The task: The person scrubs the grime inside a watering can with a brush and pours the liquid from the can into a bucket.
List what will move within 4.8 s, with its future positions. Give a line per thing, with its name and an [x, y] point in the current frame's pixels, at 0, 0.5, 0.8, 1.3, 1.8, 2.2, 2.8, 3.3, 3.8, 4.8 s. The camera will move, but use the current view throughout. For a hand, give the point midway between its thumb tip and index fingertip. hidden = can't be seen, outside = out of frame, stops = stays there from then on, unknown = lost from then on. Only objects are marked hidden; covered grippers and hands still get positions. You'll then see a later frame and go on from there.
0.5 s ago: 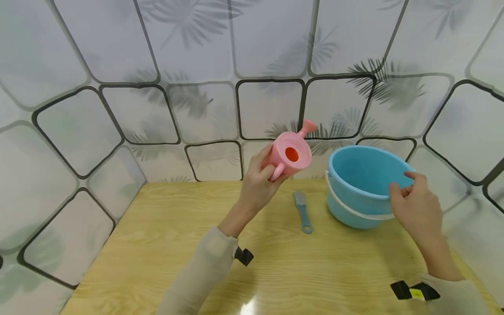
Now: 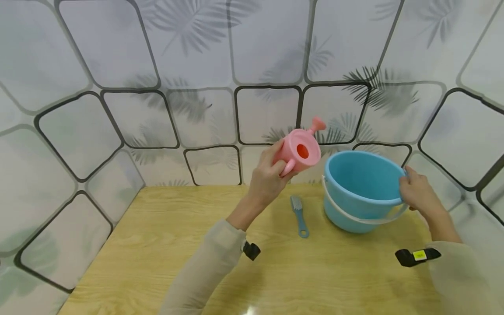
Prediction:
pink watering can: [299, 151] [313, 153] [317, 153] [321, 152] [325, 150] [329, 139] [334, 139] [337, 141] [340, 143] [347, 142]
blue bucket with white handle: [364, 191] [361, 191] [358, 193] [356, 193] [355, 193] [355, 193] [354, 194] [355, 194] [354, 195] hidden
left hand: [291, 172] [306, 171] [315, 166] [321, 165] [324, 162] [326, 154] [332, 155] [335, 157] [340, 158] [345, 160]
right hand: [407, 169] [401, 172] [397, 170] stops

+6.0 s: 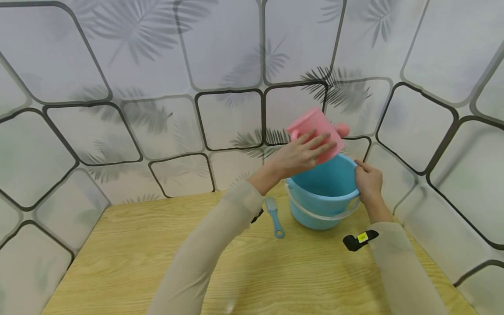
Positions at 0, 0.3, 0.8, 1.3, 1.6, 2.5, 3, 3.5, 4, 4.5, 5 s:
pink watering can: [316, 136] [320, 148] [315, 144] [316, 140] [318, 141] [316, 138] [322, 142] [319, 143] [321, 147] [320, 152] [324, 156]
left hand: [317, 155] [315, 159] [312, 155] [322, 153] [324, 153] [324, 154] [321, 159] [319, 163] [319, 167] [317, 172] [319, 173]

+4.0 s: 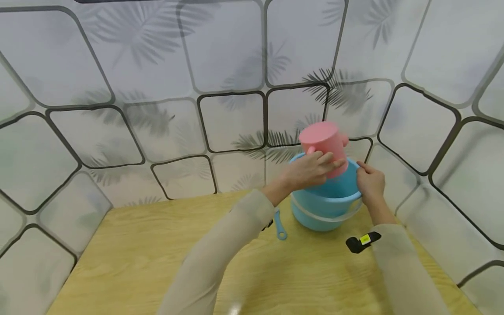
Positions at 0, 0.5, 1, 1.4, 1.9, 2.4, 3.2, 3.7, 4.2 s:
pink watering can: [324, 149] [323, 154] [327, 158] [309, 159] [294, 159] [283, 160] [254, 181] [219, 191] [186, 206]
left hand: [322, 168] [320, 173] [322, 175] [318, 170] [293, 173] [282, 177] [253, 195] [218, 200] [184, 209]
right hand: [360, 165] [360, 165] [357, 164] [357, 165] [358, 164] [358, 164] [367, 166] [370, 159] [334, 171]

